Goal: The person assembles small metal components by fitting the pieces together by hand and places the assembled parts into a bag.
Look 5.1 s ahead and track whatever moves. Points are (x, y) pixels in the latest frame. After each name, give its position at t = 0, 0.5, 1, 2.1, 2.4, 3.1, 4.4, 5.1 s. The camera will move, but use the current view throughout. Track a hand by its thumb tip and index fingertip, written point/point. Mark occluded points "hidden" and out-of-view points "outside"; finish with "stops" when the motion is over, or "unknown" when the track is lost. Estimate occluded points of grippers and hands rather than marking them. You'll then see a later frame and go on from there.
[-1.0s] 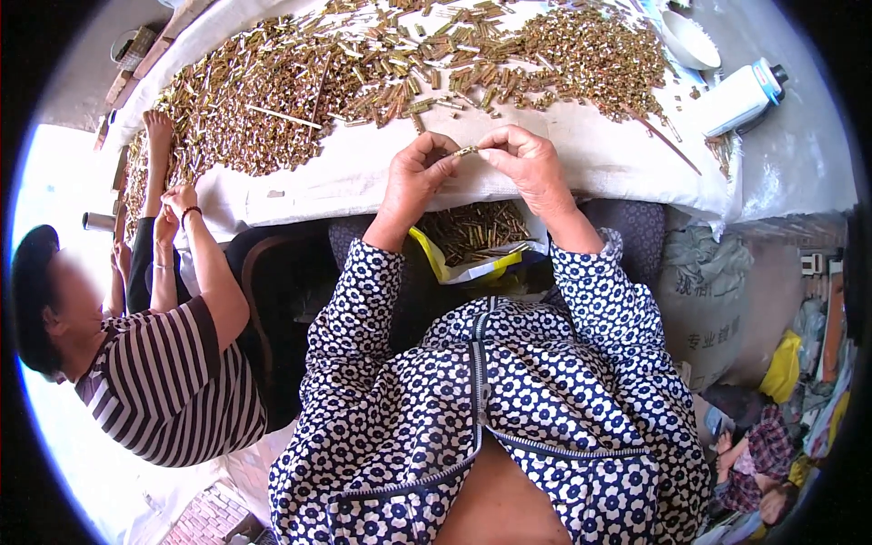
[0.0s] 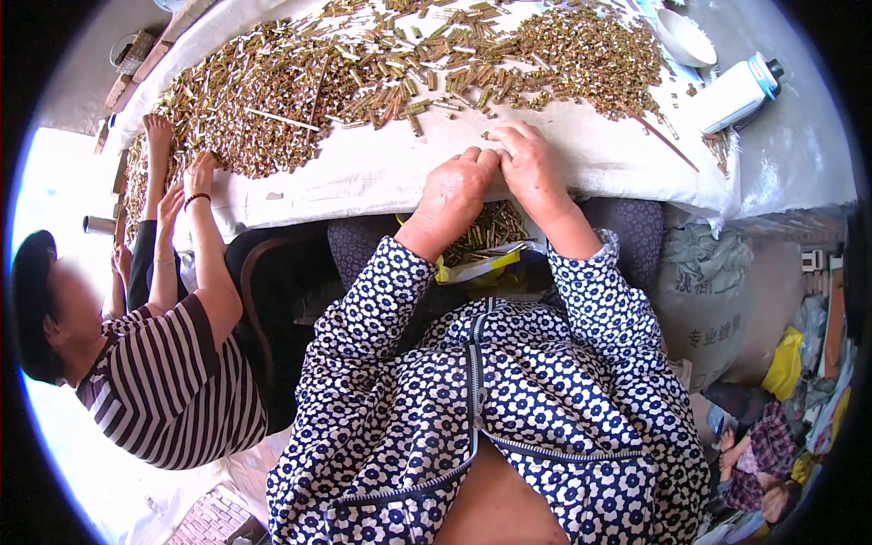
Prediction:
small brass-colored ridged piece: hidden hidden (435, 116) (465, 154) hidden hidden hidden hidden
left hand: (477, 176)/(487, 164) (437, 105)/(444, 98) (443, 119)/(442, 108) (453, 151)/(453, 145) (477, 163)/(479, 157) (446, 166)/(454, 157) (459, 168)/(456, 160) (481, 166)/(482, 163)
right hand: (501, 151)/(495, 140) (491, 146)/(483, 140) (498, 144)/(492, 138) (487, 158)/(483, 155) (498, 171)/(494, 165) (494, 126)/(488, 112) (479, 162)/(475, 154) (498, 168)/(491, 160)

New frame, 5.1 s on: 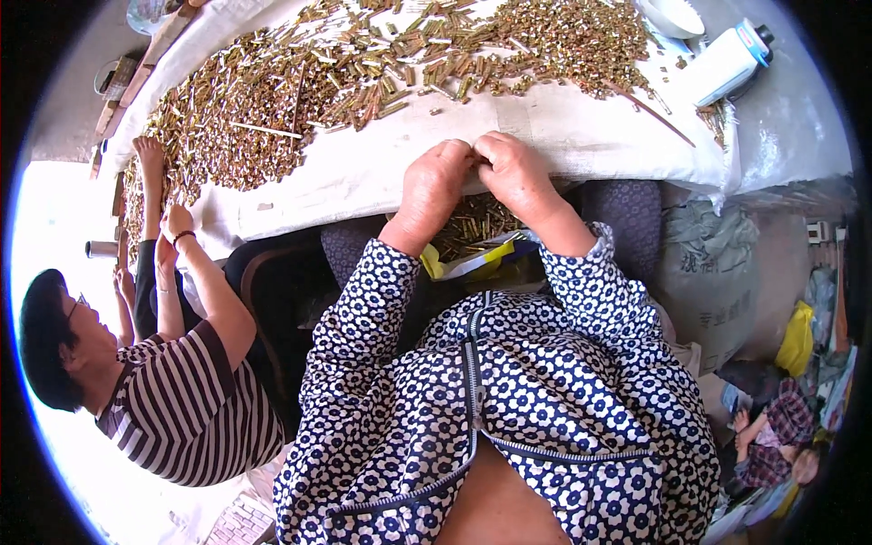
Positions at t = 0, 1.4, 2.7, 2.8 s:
left hand: (466, 159)/(467, 156) (421, 101)/(424, 94) (452, 153)/(453, 151) (456, 155)/(457, 152)
right hand: (485, 159)/(477, 152) (520, 112)/(516, 103) (477, 156)/(475, 149) (478, 157)/(475, 150)

